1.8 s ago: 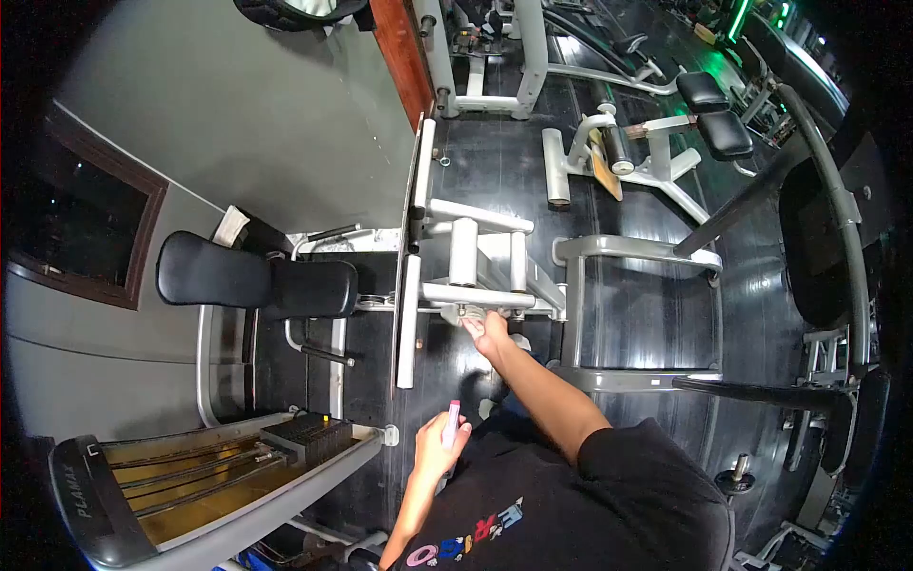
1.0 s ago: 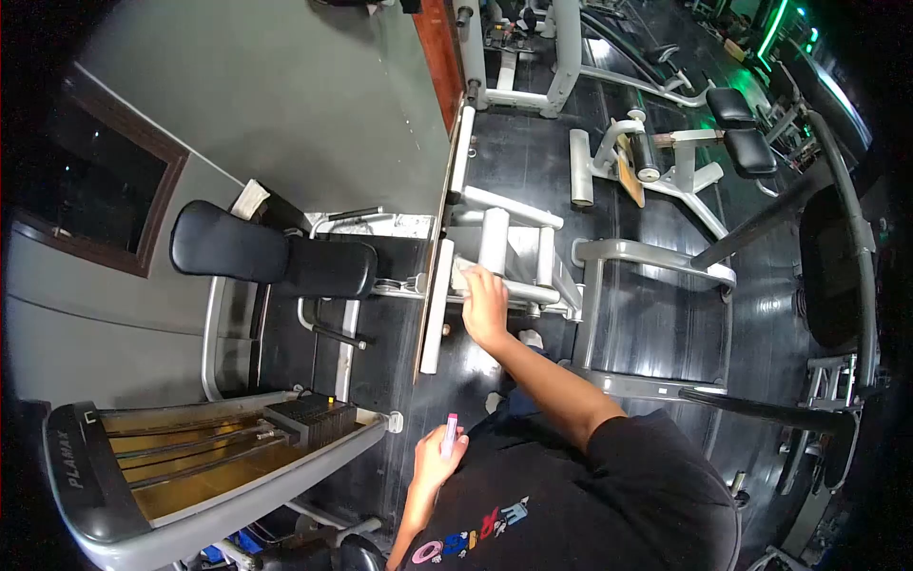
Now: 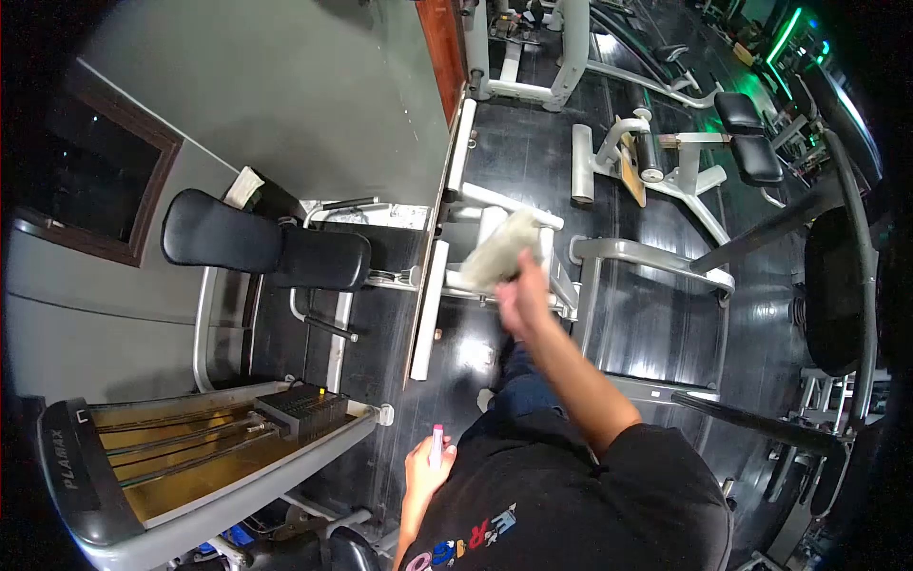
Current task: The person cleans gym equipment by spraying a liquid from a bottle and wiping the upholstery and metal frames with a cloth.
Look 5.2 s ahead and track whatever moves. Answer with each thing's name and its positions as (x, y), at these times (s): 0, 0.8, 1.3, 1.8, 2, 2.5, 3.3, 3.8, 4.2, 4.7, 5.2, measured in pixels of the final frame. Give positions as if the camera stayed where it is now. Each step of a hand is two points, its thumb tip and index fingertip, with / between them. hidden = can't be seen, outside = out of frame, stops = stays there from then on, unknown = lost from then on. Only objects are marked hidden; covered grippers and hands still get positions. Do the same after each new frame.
clear spray bottle with pink nozzle: (437, 447) (441, 431) (462, 430) (483, 415) (487, 398) (526, 366) (584, 302) (583, 279) (586, 294) (597, 310) (608, 283)
grey-beige cleaning cloth: (499, 251) (526, 346) (476, 384) (490, 384) (478, 368) (499, 338) (511, 339) (488, 313) (473, 313) (517, 366) (525, 328)
left hand: (452, 447)/(445, 439) (460, 435)/(455, 422) (481, 440)/(490, 418) (504, 421)/(502, 406) (504, 391)/(505, 381) (546, 377)/(528, 356) (496, 338)/(488, 333) (453, 298)/(473, 288) (446, 300)/(459, 291) (500, 360)/(521, 350) (507, 326)/(512, 308)
right hand: (525, 250)/(515, 239) (531, 344)/(525, 331) (490, 391)/(477, 387) (514, 380)/(516, 371) (508, 431)/(507, 391) (527, 403)/(526, 354) (568, 304)/(561, 286) (578, 288)/(565, 272) (579, 305)/(567, 292) (587, 317)/(580, 307) (594, 280)/(589, 278)

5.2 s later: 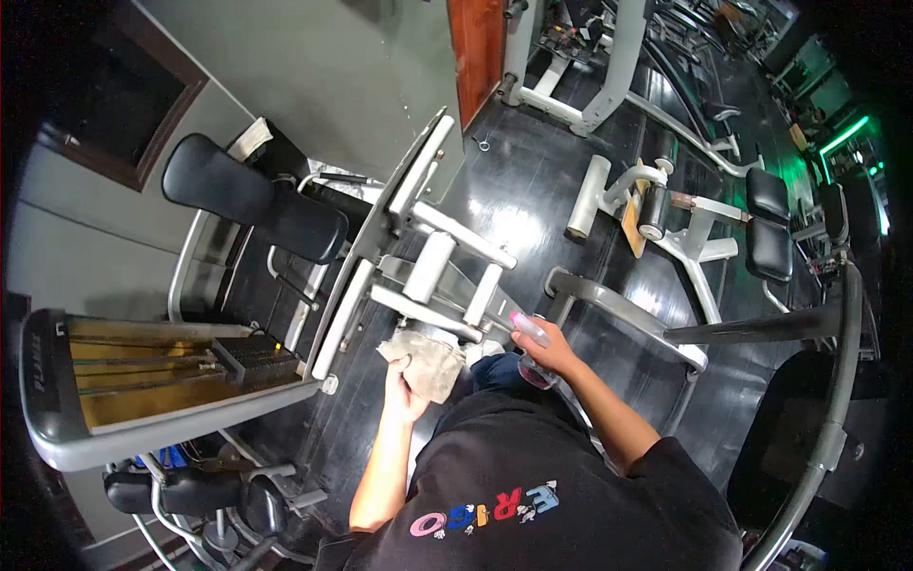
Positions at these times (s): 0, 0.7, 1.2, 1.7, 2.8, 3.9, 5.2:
clear spray bottle with pink nozzle: (532, 343) (553, 317) (545, 320) (531, 301) (551, 330) (520, 425) (495, 414)
grey-beige cleaning cloth: (424, 364) (427, 277) (502, 284) (443, 275) (496, 287) (501, 294) (493, 313)
left hand: (403, 358)/(421, 340) (411, 270)/(429, 264) (495, 309)/(513, 291) (437, 272)/(441, 270) (490, 282)/(493, 283) (494, 324)/(498, 323) (494, 345)/(494, 341)
right hand: (515, 337)/(516, 331) (536, 309)/(531, 303) (535, 320)/(534, 317) (521, 301)/(526, 306) (541, 330)/(542, 330) (509, 415)/(516, 421) (484, 403)/(494, 405)

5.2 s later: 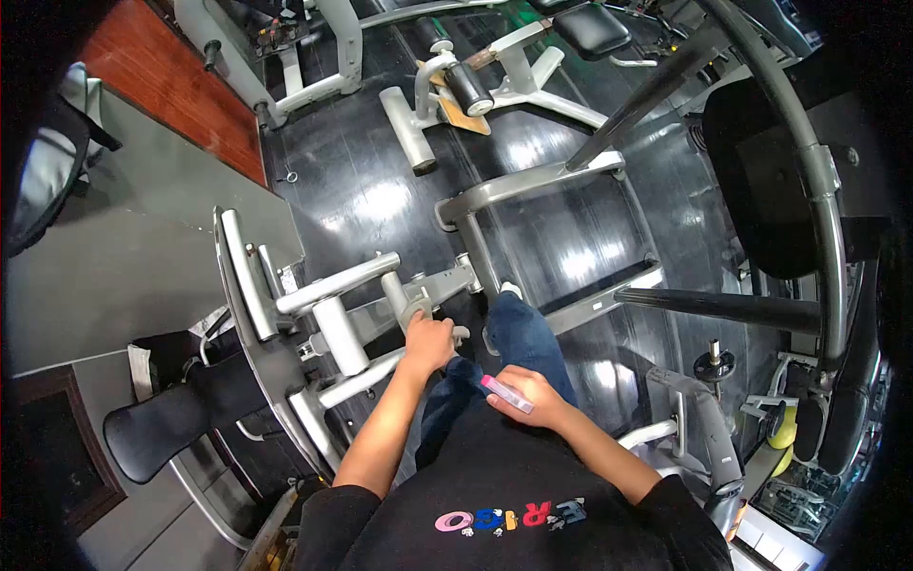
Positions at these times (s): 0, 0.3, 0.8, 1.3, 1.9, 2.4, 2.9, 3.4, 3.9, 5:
clear spray bottle with pink nozzle: (508, 395) (524, 360) (495, 342) (492, 338) (475, 339) (462, 332) (455, 329) (462, 355) (448, 371) (471, 347)
grey-beige cleaning cloth: (422, 313) (471, 306) (475, 300) (479, 302) (460, 311) (501, 307) (479, 281) (421, 290) (410, 304) (432, 288)
left hand: (450, 336)/(447, 331) (465, 317)/(467, 302) (458, 317)/(460, 301) (453, 322)/(477, 304) (483, 357)/(464, 331) (480, 330)/(458, 324) (466, 318)/(450, 321) (459, 362)/(462, 342) (458, 373)/(460, 362) (484, 343)/(475, 338)
right hand: (490, 398)/(499, 389) (505, 368)/(508, 367) (481, 343)/(465, 327) (487, 338)/(472, 327) (465, 349)/(465, 318) (509, 304)/(518, 278) (488, 275)/(479, 273) (429, 313)/(417, 299) (422, 329)/(407, 298) (446, 303)/(431, 279)

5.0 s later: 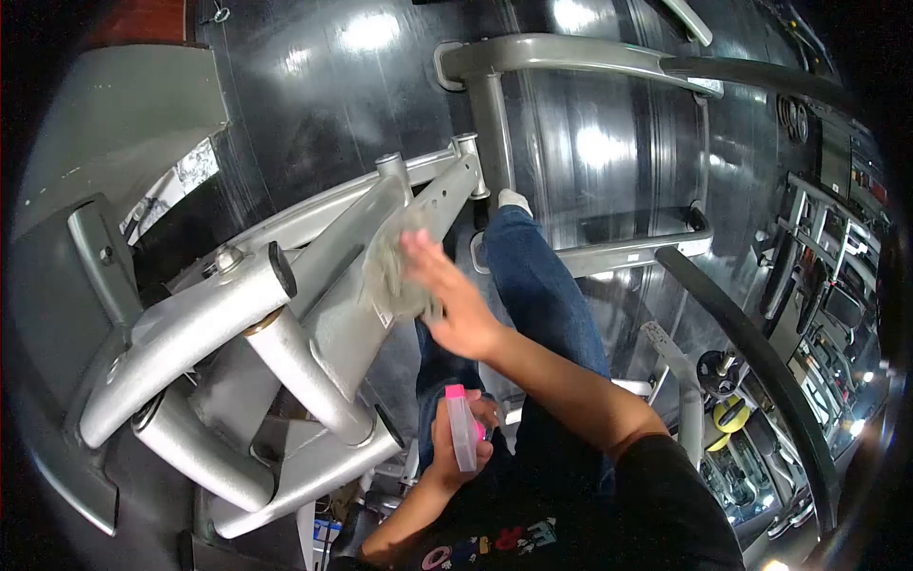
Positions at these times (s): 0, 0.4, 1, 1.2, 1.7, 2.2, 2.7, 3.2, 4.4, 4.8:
clear spray bottle with pink nozzle: (465, 431) (450, 408) (470, 283) (468, 286) (453, 349) (457, 342) (459, 367) (455, 394) outside outside
grey-beige cleaning cloth: (398, 267) (412, 250) (500, 179) (487, 198) (452, 187) (470, 150) (443, 184) (382, 274) (198, 312) (403, 495)
left hand: (494, 447)/(474, 394) (472, 419)/(458, 379) (487, 292)/(457, 279) (482, 299)/(456, 281) (471, 350)/(454, 331) (477, 343)/(459, 327) (484, 367)/(457, 342) (479, 391)/(453, 368) outside/(362, 568) outside
right hand: (427, 297)/(399, 251) (423, 304)/(415, 244) (507, 177)/(499, 180) (487, 225)/(485, 206) (456, 205)/(466, 176) (467, 156)/(470, 157) (450, 213)/(461, 180) (409, 327)/(390, 266) (227, 353)/(213, 266) (406, 512)/(413, 483)

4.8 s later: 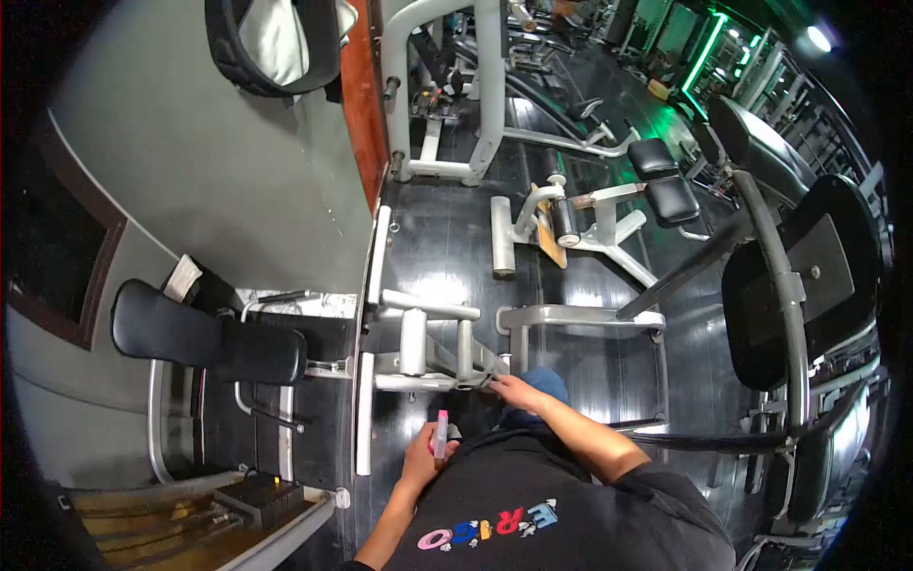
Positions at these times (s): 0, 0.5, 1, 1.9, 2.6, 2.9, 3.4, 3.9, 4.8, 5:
clear spray bottle with pink nozzle: (441, 435) (476, 428) (509, 454) (523, 463) (561, 528) (583, 541) outside outside (770, 469) (770, 445)
grey-beige cleaning cloth: (485, 383) (552, 424) (557, 453) (561, 518) (553, 551) (590, 552) outside outside (722, 507) (732, 490)
left hand: (458, 444)/(442, 428) (491, 438)/(479, 419) (524, 466)/(505, 444) (532, 454)/(544, 443) (565, 541)/(566, 533) (589, 549)/(590, 538) outside outside (770, 472)/(773, 462) (772, 447)/(771, 436)
right hand: (488, 381)/(485, 391) (557, 408)/(552, 412) (563, 439)/(556, 439) (571, 510)/(568, 505) (562, 555)/(555, 551) (603, 552)/(594, 543) outside outside (729, 504)/(722, 503) (738, 485)/(732, 485)

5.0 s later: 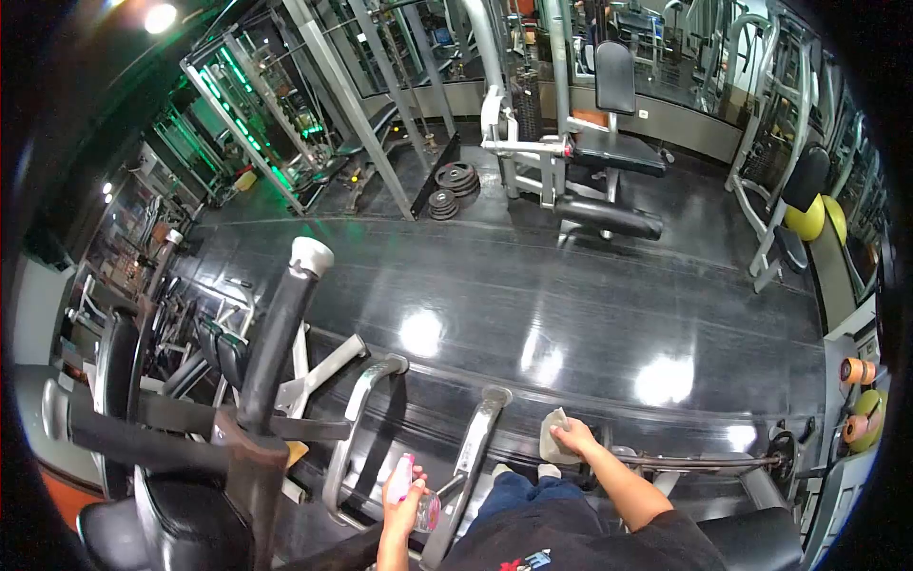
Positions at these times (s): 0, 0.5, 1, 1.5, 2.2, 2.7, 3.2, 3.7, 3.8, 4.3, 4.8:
clear spray bottle with pink nozzle: (409, 490) (386, 470) (433, 465) (398, 377) (375, 322) (396, 293) (369, 309) (289, 360) (265, 386) (146, 467) (130, 529)
grey-beige cleaning cloth: (556, 437) (474, 409) (444, 360) (428, 322) (420, 297) (397, 260) (386, 285) (334, 307) (330, 321) (262, 378) (225, 442)
left hand: (421, 480)/(412, 462) (392, 457)/(391, 450) (415, 432)/(409, 427) (406, 364)/(402, 366) (381, 307)/(381, 315) (395, 278)/(399, 290) (367, 297)/(370, 305) (280, 352)/(280, 357) (252, 380)/(255, 386) (111, 465)/(114, 496) (94, 518)/(100, 543)
right hand: (551, 428)/(554, 424) (465, 402)/(470, 398) (443, 350)/(445, 358) (420, 305)/(420, 317) (415, 295)/(415, 301) (395, 256)/(394, 261) (383, 281)/(385, 290) (329, 303)/(330, 309) (326, 319)/(329, 326) (255, 376)/(261, 381) (219, 437)/(226, 445)

